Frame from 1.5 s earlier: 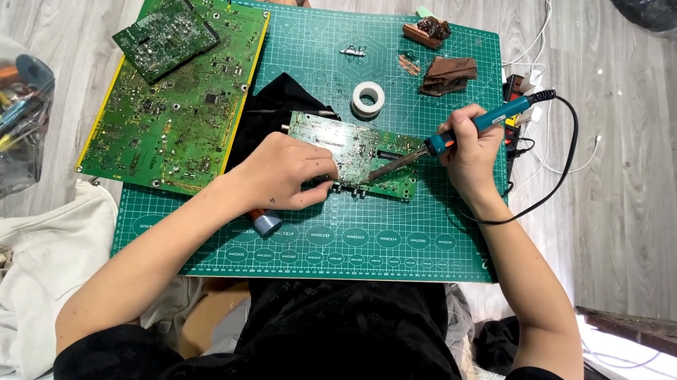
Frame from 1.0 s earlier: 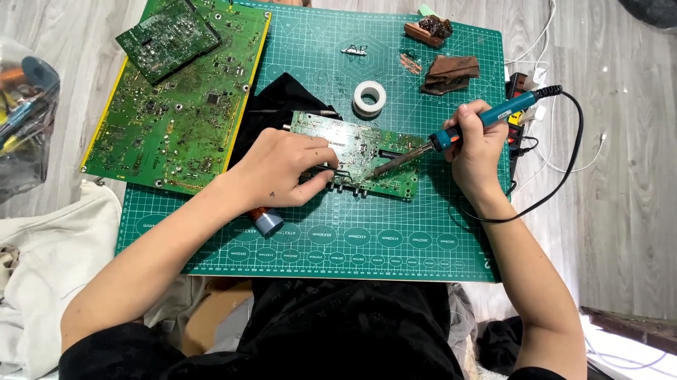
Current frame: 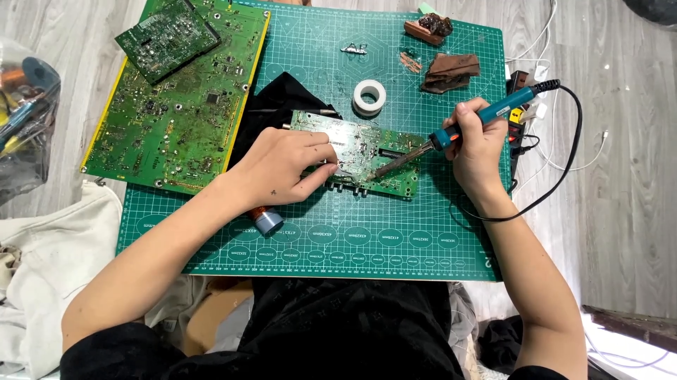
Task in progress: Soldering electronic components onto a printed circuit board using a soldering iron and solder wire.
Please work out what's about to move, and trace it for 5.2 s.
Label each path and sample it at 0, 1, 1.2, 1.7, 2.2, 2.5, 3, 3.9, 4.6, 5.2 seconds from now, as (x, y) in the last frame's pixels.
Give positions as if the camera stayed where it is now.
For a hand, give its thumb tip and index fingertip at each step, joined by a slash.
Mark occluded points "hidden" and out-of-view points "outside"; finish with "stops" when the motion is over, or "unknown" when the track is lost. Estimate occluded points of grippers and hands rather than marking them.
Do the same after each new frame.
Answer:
teal soldering iron: (465, 126) (469, 125) (469, 124) (473, 119) (471, 119) (471, 119) (473, 119) (472, 118) (476, 116) (467, 116)
right hand: (463, 101)/(454, 123) (469, 98)/(462, 120) (470, 98)/(460, 120) (472, 96)/(461, 118) (468, 97)/(457, 118) (468, 96)/(459, 117) (470, 96)/(461, 117) (469, 95)/(460, 117) (478, 92)/(467, 112) (466, 93)/(456, 116)

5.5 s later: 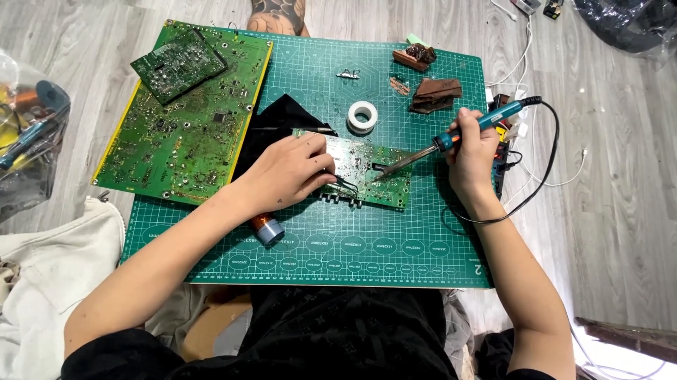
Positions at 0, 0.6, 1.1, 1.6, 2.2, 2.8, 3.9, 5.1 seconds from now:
teal soldering iron: (465, 131) (460, 130) (460, 129) (460, 130) (450, 134) (451, 132) (450, 132) (477, 124)
curved metal tweezers: (336, 178) (337, 179) (336, 179) (337, 178) (337, 178) (337, 180) (333, 169) (337, 158)
left hand: (336, 176)/(323, 172) (334, 175)/(323, 172) (335, 176)/(322, 173) (335, 175)/(322, 174) (335, 175)/(322, 173) (335, 177)/(322, 173) (328, 167)/(321, 164) (328, 149)/(333, 153)
right hand: (467, 110)/(457, 129) (457, 111)/(449, 130) (457, 111)/(448, 130) (457, 110)/(450, 130) (445, 113)/(437, 133) (447, 113)/(440, 131) (451, 107)/(444, 127) (479, 99)/(465, 118)

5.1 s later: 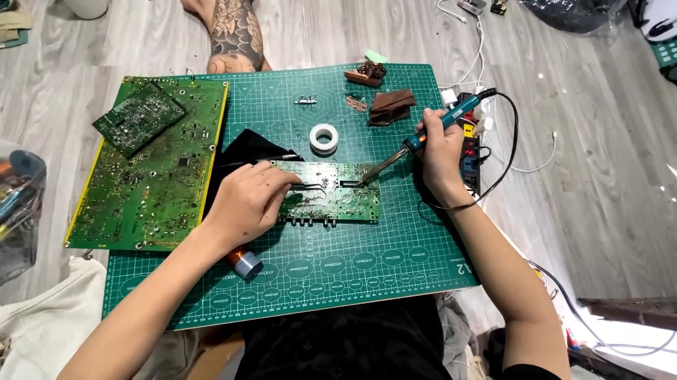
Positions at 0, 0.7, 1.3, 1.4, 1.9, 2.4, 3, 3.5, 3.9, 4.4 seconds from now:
teal soldering iron: (434, 130) (427, 133) (429, 133) (432, 132) (446, 125) stops
curved metal tweezers: (301, 185) (299, 186) (301, 186) (302, 187) (301, 189) (312, 194) (335, 187) (339, 185) stops
left hand: (290, 178)/(297, 180) (292, 182)/(295, 180) (293, 186)/(296, 184) (293, 186)/(296, 184) (293, 186)/(296, 184) (302, 193)/(304, 190) (325, 180)/(325, 184) (330, 181)/(331, 188) (329, 173)/(329, 180) (330, 185)/(328, 193)
right hand: (430, 106)/(421, 126) (422, 112)/(415, 133) (424, 113)/(418, 133) (427, 111)/(421, 132) (445, 103)/(437, 122) (437, 103)/(433, 124) (449, 102)/(442, 123) (447, 102)/(441, 122) stops

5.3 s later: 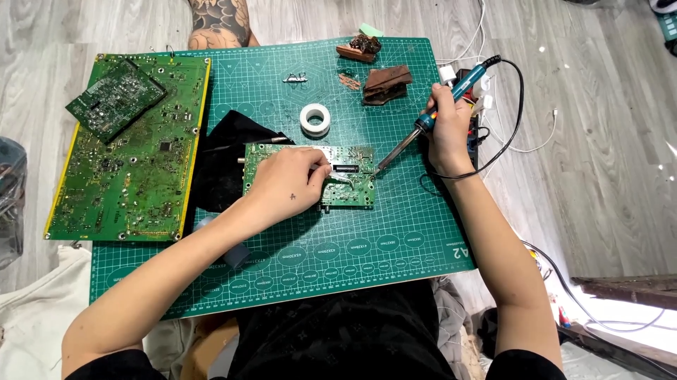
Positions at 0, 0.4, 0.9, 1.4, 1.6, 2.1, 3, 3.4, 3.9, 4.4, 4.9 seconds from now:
left hand: (323, 168)/(321, 180) (322, 170)/(322, 180) (320, 168)/(322, 178) (324, 167)/(323, 177) (325, 167)/(324, 177) (322, 166)/(322, 176) (319, 167)/(321, 178) (325, 164)/(324, 175) (324, 161)/(323, 170) (327, 161)/(326, 170) (327, 158)/(328, 166)

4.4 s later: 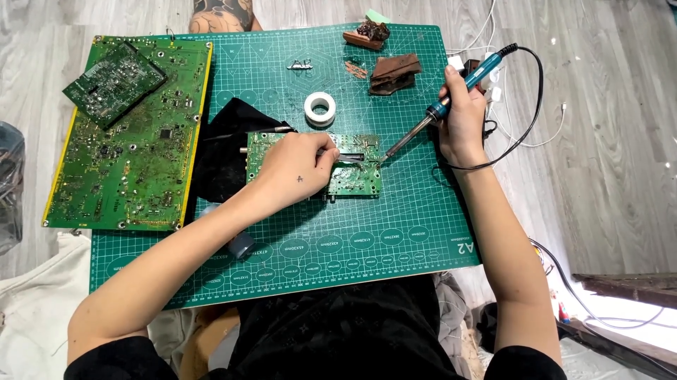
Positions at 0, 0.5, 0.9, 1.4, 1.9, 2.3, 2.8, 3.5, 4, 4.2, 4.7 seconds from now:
curved metal tweezers: (343, 158) (344, 155) (346, 162) (346, 158) (346, 156) (349, 161) (358, 162) (360, 157) stops
left hand: (331, 152)/(330, 161) (331, 148)/(332, 156) (333, 156)/(332, 163) (334, 151)/(333, 154) (333, 147)/(332, 151) (337, 153)/(336, 157) (345, 155)/(344, 162) (347, 150)/(346, 159) stops

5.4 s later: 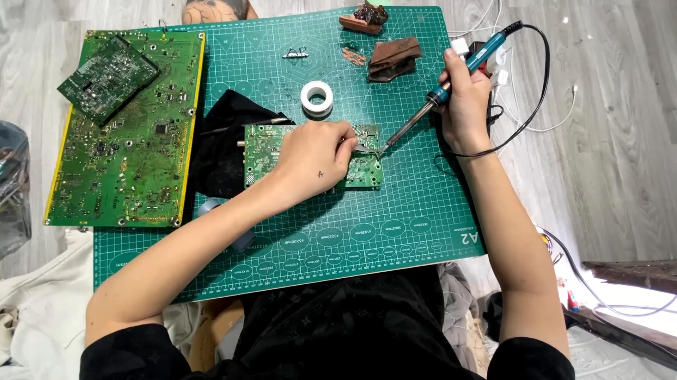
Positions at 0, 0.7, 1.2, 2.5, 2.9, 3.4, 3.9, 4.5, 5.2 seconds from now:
curved metal tweezers: (361, 148) (368, 152) (365, 165) (371, 159) (370, 158) (361, 146) (360, 151) stops
left hand: (347, 141)/(345, 150) (357, 150)/(348, 146) (339, 175)/(351, 158) (346, 156)/(350, 159) (357, 163)/(352, 162) (346, 149)/(346, 153) (347, 150)/(344, 158) (349, 151)/(344, 162) (352, 151)/(345, 158)
right hand: (454, 54)/(448, 76) (464, 51)/(456, 69) (466, 50)/(457, 72) (460, 50)/(453, 76) (455, 48)/(447, 83) (461, 45)/(449, 78) (464, 46)/(452, 77) stops

